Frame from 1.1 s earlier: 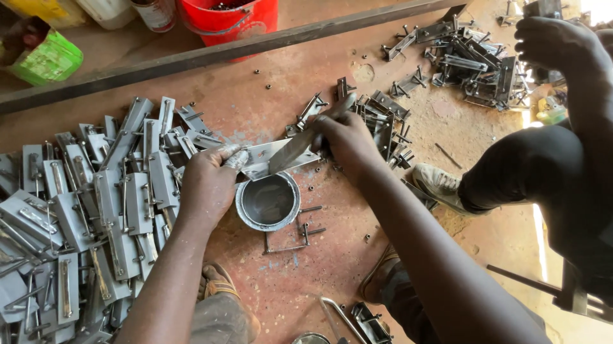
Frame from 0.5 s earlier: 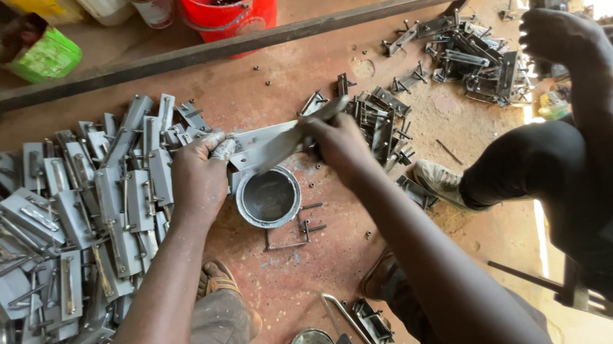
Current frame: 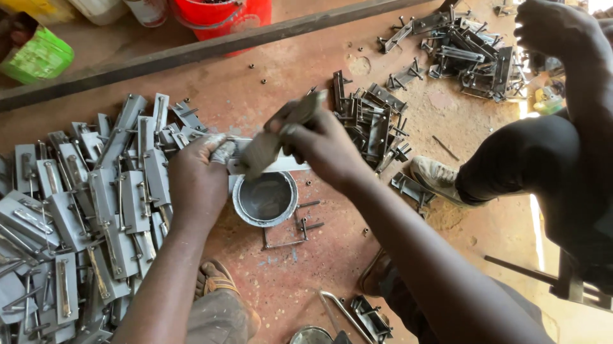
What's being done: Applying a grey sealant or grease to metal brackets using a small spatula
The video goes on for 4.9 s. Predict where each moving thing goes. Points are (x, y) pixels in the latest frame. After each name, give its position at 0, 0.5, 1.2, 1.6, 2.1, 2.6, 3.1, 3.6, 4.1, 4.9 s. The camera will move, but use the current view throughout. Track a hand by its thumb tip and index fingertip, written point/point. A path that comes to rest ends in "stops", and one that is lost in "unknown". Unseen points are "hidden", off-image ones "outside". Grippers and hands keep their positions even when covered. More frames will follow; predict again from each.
grey metal angle bracket: (263, 156) (216, 134) (188, 118) (209, 119) (228, 126) (264, 148) (253, 141) (246, 137) (261, 143) (263, 141)
flat grey-coated brush (spatula): (283, 132) (315, 127) (265, 187) (272, 178) (321, 145) (313, 136) (323, 125) (348, 117) (281, 119) (292, 107)
left hand: (230, 146)/(235, 139) (171, 131)/(169, 124) (147, 116)/(158, 120) (167, 113)/(171, 105) (192, 123)/(197, 116) (237, 142)/(242, 135) (216, 135)/(222, 127) (194, 127)/(193, 116) (221, 133)/(224, 127) (226, 136)/(230, 129)
right hand: (277, 128)/(270, 125) (316, 130)/(313, 127) (264, 191)/(264, 187) (281, 176)/(279, 174) (347, 128)/(333, 138) (328, 115)/(324, 122) (339, 103)/(334, 111) (363, 94)/(358, 108) (295, 106)/(287, 111) (314, 94)/(307, 102)

